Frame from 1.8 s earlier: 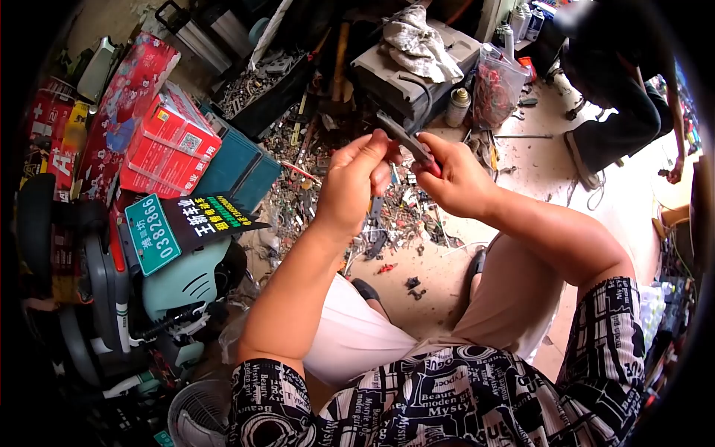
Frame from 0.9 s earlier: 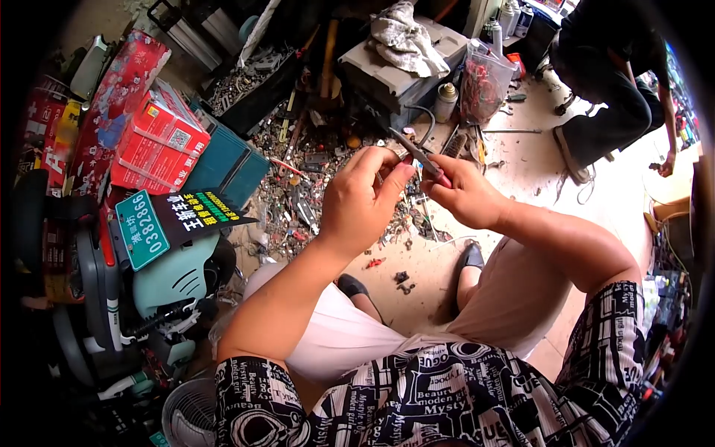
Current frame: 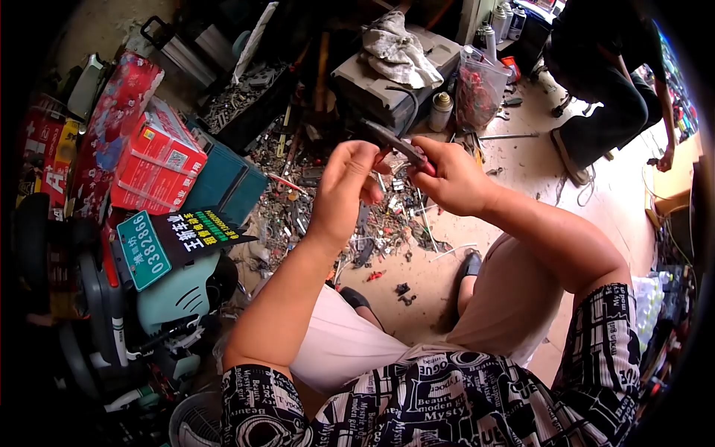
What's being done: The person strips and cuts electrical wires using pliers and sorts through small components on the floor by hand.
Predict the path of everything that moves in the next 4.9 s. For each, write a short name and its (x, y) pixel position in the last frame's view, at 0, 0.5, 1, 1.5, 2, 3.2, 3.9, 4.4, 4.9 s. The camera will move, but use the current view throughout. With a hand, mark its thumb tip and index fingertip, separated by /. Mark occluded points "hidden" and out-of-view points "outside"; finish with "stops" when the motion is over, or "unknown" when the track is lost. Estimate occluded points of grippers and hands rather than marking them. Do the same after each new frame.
red-handled needle-nose pliers: (407, 151) (405, 147) (400, 144) (422, 117) (442, 113) (397, 191) (395, 180) stops
short wire with red terminal: (387, 152) (383, 151) (379, 143) (384, 148) (410, 196) hidden hidden (365, 176) (363, 179)
left hand: (362, 146)/(378, 155) (369, 149)/(380, 159) (368, 148)/(373, 149) (369, 150)/(379, 155) (407, 203)/(406, 198) (385, 182)/(405, 143) (371, 162)/(384, 169) (365, 163)/(373, 166) (365, 169)/(367, 172)
right hand: (417, 174)/(429, 171) (405, 179)/(419, 181) (400, 181)/(414, 181) (418, 149)/(433, 157) (438, 143)/(449, 151) (415, 221)/(417, 221) (414, 217)/(409, 219) (413, 215)/(410, 216) (414, 219)/(409, 223)

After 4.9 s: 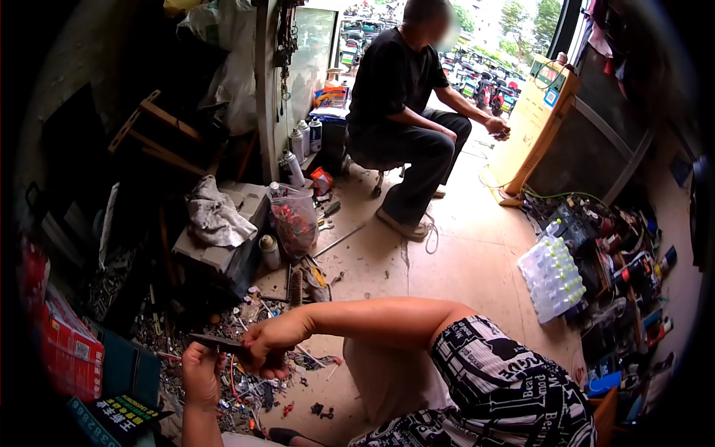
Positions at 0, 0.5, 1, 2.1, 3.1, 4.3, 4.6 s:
red-handled needle-nose pliers: (231, 346) (235, 346) (233, 342) (303, 275) (317, 308) hidden hidden
short wire with red terminal: (214, 350) (216, 347) (211, 334) hidden hidden hidden hidden
left hand: (212, 342)/(215, 343) (217, 342)/(220, 345) (211, 333)/(218, 342) outside outside (274, 397)/(263, 391) (282, 381)/(269, 377)
right hand: (257, 366)/(257, 370) (259, 371)/(257, 382) (256, 361)/(253, 376) (315, 285)/(309, 295) (331, 323)/(328, 330) (236, 305)/(236, 324) (224, 302)/(232, 320)

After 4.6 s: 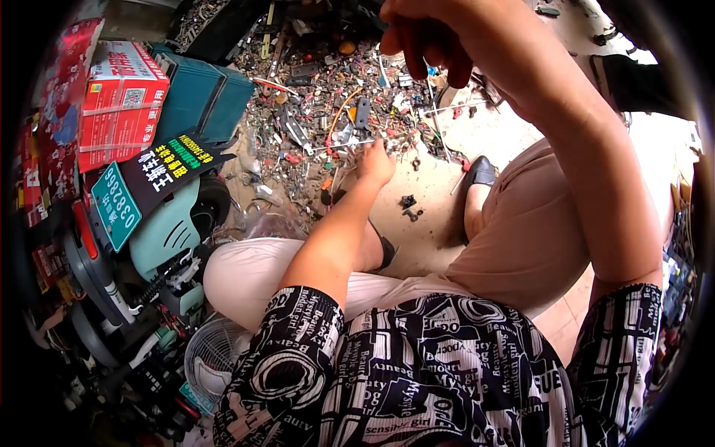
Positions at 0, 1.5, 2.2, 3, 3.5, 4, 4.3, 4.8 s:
orange wire with red terminal: (338, 113) (382, 114) (393, 126) (331, 4) outside outside (331, 5) outside
left hand: (392, 156)/(379, 143) (379, 147)/(367, 134) (389, 157)/(389, 157) (328, 30)/(342, 29) (322, 40)/(337, 37) (331, 48)/(345, 47) (310, 47)/(325, 35) (307, 43)/(325, 35)
right hand: outside/(402, 39) (435, 18)/(443, 23) (406, 13)/(419, 26) (318, 7)/(340, 15) outside outside outside outside/(341, 21)

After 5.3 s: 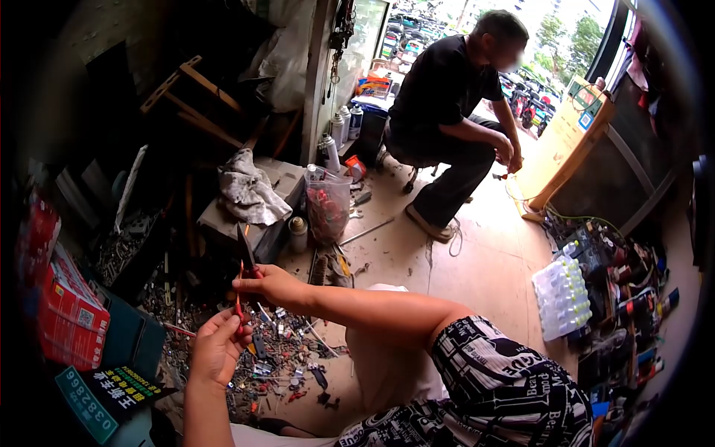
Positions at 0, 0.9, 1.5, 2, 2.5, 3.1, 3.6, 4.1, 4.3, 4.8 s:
red-handled needle-nose pliers: (249, 264) (246, 276) (246, 282) (249, 279) (251, 265) (251, 268) (251, 270) (244, 293) (245, 302) (244, 307)
orange wire with red terminal: (241, 275) (241, 264) (241, 267) (240, 265) (246, 262) (245, 266) (247, 262) (208, 267) (199, 262) (241, 279)
left hand: (233, 317)/(238, 309) (245, 325)/(245, 316) (249, 326)/(248, 319) (243, 328)/(246, 320) (237, 318)/(229, 311) (235, 317)/(229, 307) (237, 319)/(233, 309) (214, 312)/(213, 307) (206, 309)/(204, 304) (229, 314)/(223, 310)
right hand: (235, 282)/(236, 288) (240, 305)/(244, 303) (245, 315)/(249, 305) (247, 313)/(248, 308) (240, 292)/(237, 289) (242, 293)/(238, 290) (239, 296)/(238, 295) (245, 315)/(235, 312) (255, 325)/(244, 324) (259, 331)/(251, 328)

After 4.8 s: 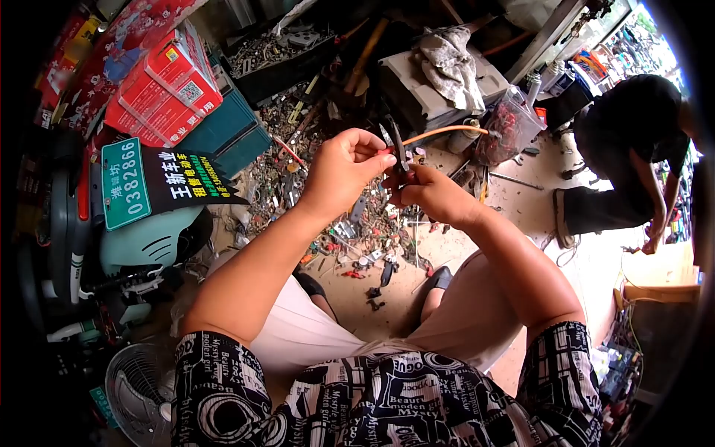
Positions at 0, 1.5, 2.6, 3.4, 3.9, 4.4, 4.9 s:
red-handled needle-nose pliers: (401, 162) (400, 164) (394, 165) (406, 153) (411, 162) (419, 151) (409, 158)
left hand: (391, 158)/(385, 150) (397, 154)/(385, 148) (389, 144)/(388, 158) (389, 150)/(375, 153) (379, 146)/(378, 178) (389, 149)/(381, 147) (395, 153)/(371, 155)
right hand: (399, 196)/(391, 188) (396, 185)/(403, 193) (388, 192)/(393, 190) (402, 179)/(412, 186) (414, 181)/(426, 181) (415, 172)/(425, 174) (401, 180)/(410, 190)

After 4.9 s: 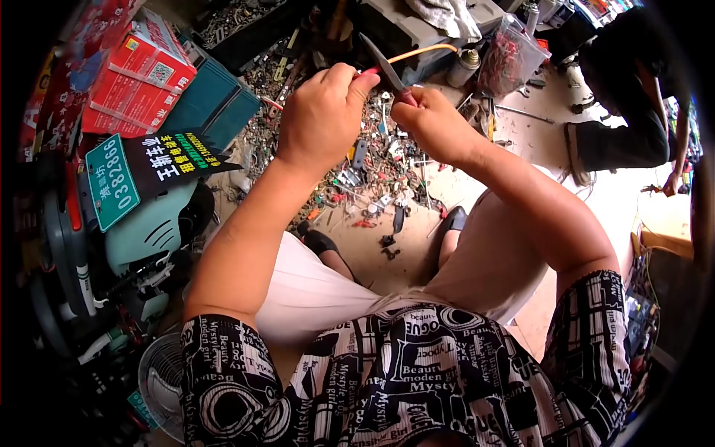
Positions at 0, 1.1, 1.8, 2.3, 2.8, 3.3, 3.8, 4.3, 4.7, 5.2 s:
red-handled needle-nose pliers: (398, 85) (387, 72) (407, 113) (392, 90) (390, 93) (390, 87) (434, 170) (409, 113) (391, 105) (384, 105)
orange wire with red terminal: (414, 53) hidden (426, 82) (405, 54) (413, 76) (418, 55) (499, 122) (423, 68) (397, 73) (400, 70)
left hand: (377, 79)/(352, 87) (368, 57)/(355, 76) (370, 114)/(372, 142) (370, 85)/(353, 78) (371, 85)/(358, 86) (359, 68)/(363, 95) (406, 163)/(403, 204) (366, 109)/(364, 114) (364, 105)/(350, 107) (348, 89)/(354, 122)
right hand: (391, 111)/(404, 121) (376, 102)/(392, 112) (418, 119)/(425, 104) (378, 110)/(394, 118) (379, 118)/(399, 134) (389, 112)/(399, 121) (418, 142)/(422, 132) (400, 132)/(414, 130) (380, 134)/(393, 143) (379, 126)/(397, 137)

